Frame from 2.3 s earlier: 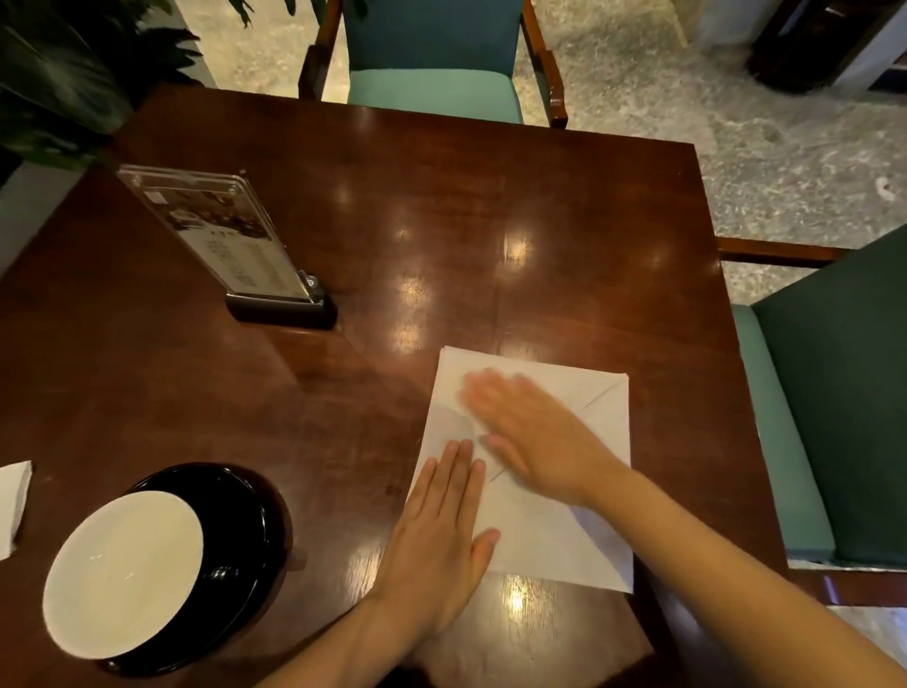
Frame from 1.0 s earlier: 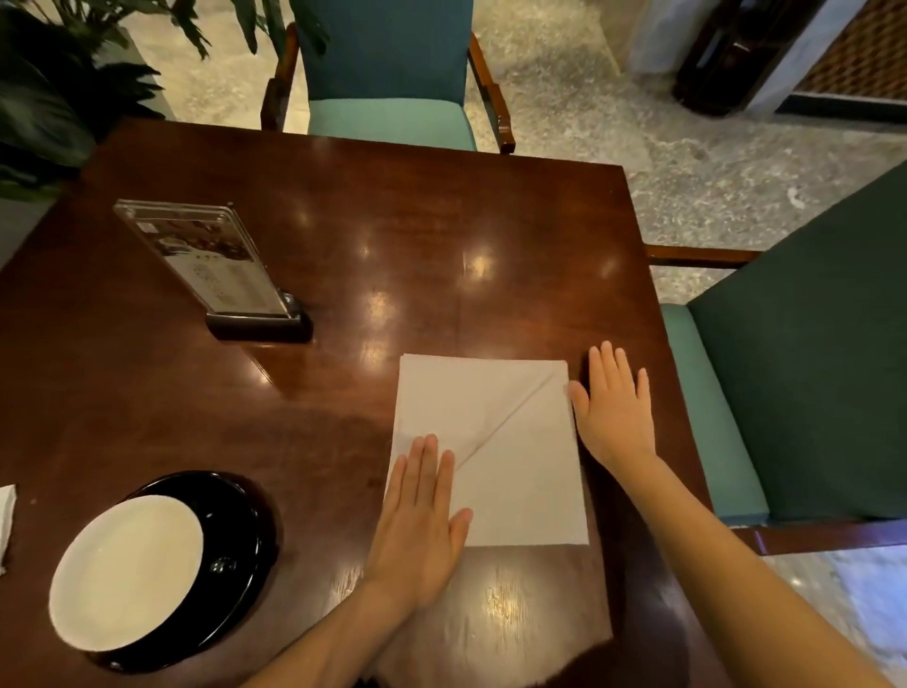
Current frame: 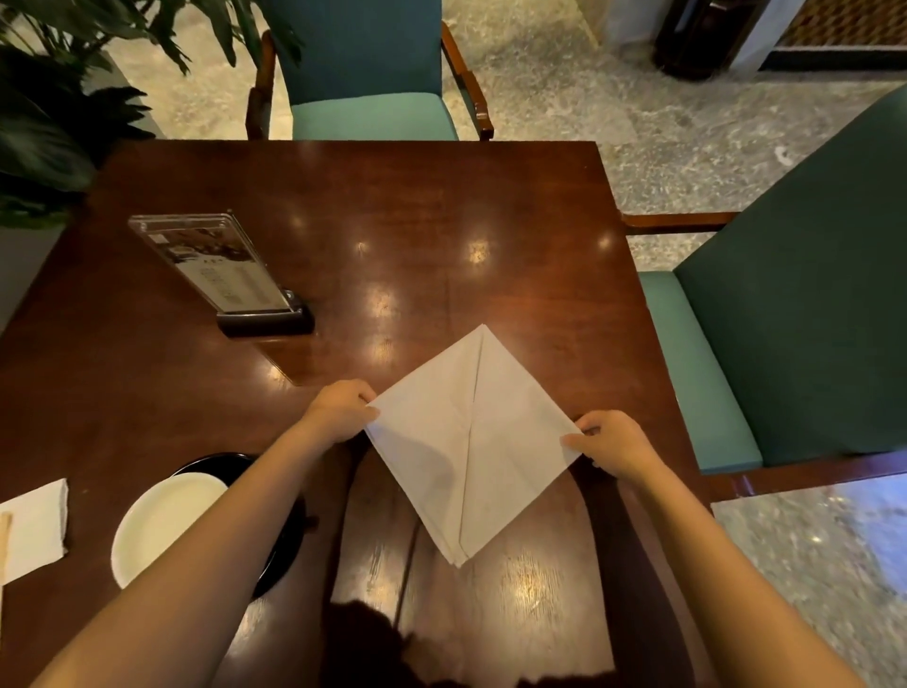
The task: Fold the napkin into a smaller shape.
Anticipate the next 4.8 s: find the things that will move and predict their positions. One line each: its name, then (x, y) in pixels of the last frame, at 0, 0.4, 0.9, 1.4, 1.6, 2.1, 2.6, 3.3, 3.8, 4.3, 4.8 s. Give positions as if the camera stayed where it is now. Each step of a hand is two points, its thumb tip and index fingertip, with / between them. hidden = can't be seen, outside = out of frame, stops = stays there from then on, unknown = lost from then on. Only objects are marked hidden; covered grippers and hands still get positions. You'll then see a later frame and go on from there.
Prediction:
white cloth napkin: (472, 437) (478, 404) (481, 385) (486, 348) (477, 397) (467, 415) stops
left hand: (373, 404)/(376, 407) (371, 383)/(372, 374) (365, 368)/(366, 338) (351, 332)/(351, 320) (357, 338)/(358, 341) (382, 399)/(372, 372) (464, 486)/(459, 462) (460, 469)/(462, 469) (480, 485)/(478, 461) (476, 480)/(474, 479) (452, 486)/(454, 483)
right hand: (564, 435)/(569, 443) (579, 400)/(578, 396) (589, 355)/(584, 340) (599, 333)/(596, 333) (580, 347)/(578, 353) (547, 383)/(565, 364) (482, 462)/(483, 465) (480, 469)/(481, 462) (499, 463)/(485, 458) (463, 435)/(454, 403) (562, 388)/(558, 350)

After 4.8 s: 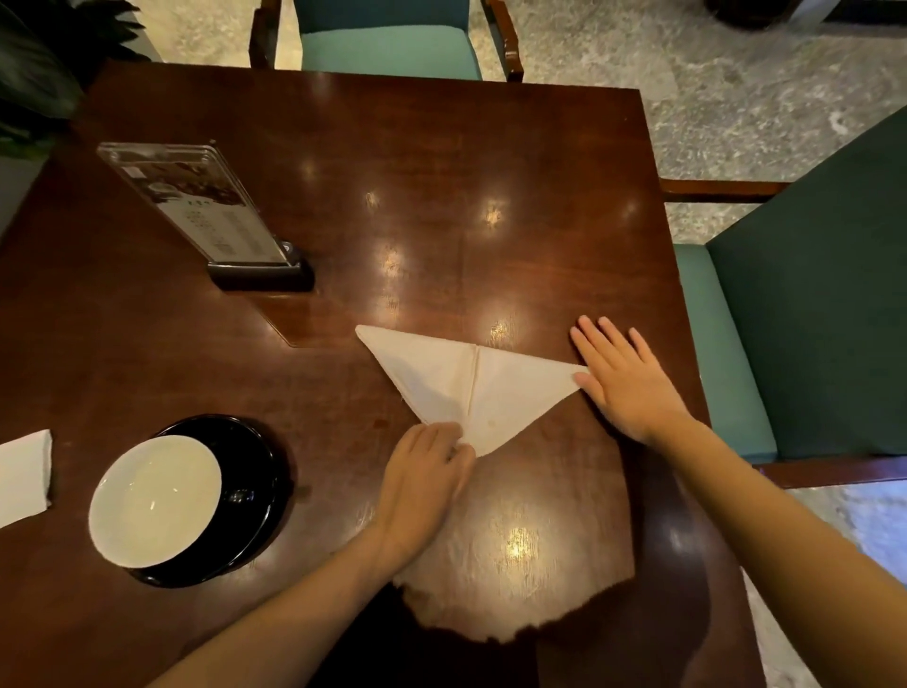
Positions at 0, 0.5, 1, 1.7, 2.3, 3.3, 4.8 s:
white cloth napkin: (468, 386) (463, 383) (460, 383) (434, 354) (415, 367) (447, 370) (435, 369)
left hand: (452, 463)/(455, 461) (442, 457)/(447, 459) (467, 454)/(445, 455) (445, 437)/(434, 451) (421, 432)/(414, 429) (452, 418)/(437, 370) (449, 446)/(420, 392)
right hand: (578, 368)/(577, 326) (607, 415)/(577, 387) (561, 343)/(548, 350) (428, 300)/(423, 290) (366, 305)/(362, 308) (418, 301)/(425, 305) (431, 353)/(408, 318)

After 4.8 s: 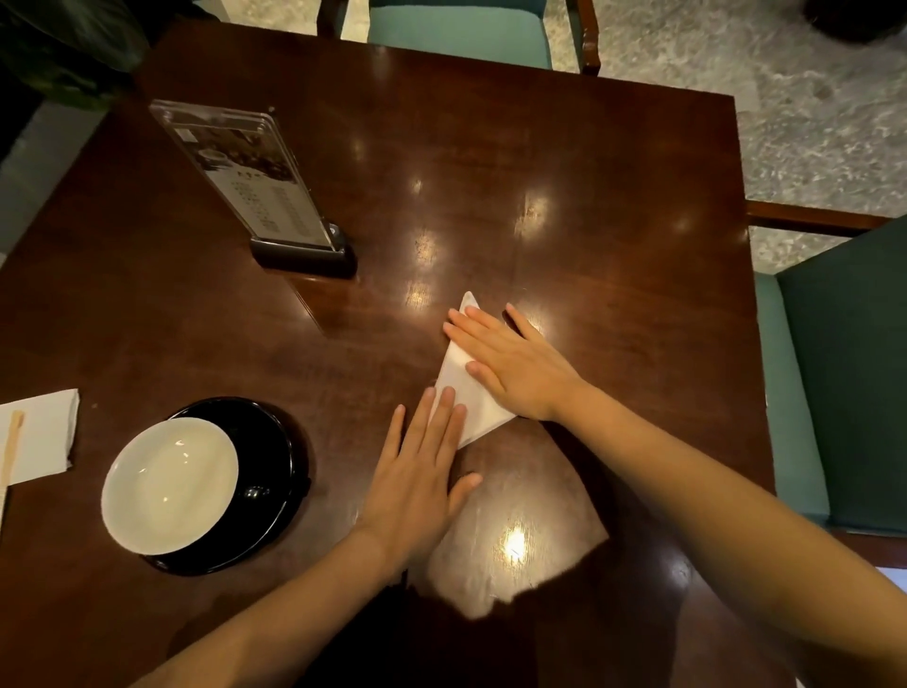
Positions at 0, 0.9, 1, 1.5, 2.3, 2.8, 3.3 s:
white cloth napkin: (472, 380) (481, 373) (493, 394) (499, 442) (437, 457) (356, 460) (368, 460)
left hand: (477, 467)/(453, 403) (482, 430)/(463, 409) (478, 404)/(476, 394) (449, 425)/(454, 411) (414, 498)/(409, 464) (339, 548)/(334, 517) (349, 563)/(340, 537)
right hand: (470, 362)/(451, 321) (493, 382)/(501, 383) (487, 348)/(492, 354) (448, 416)/(457, 371) (483, 424)/(474, 429) (375, 405)/(356, 395) (418, 404)/(408, 407)

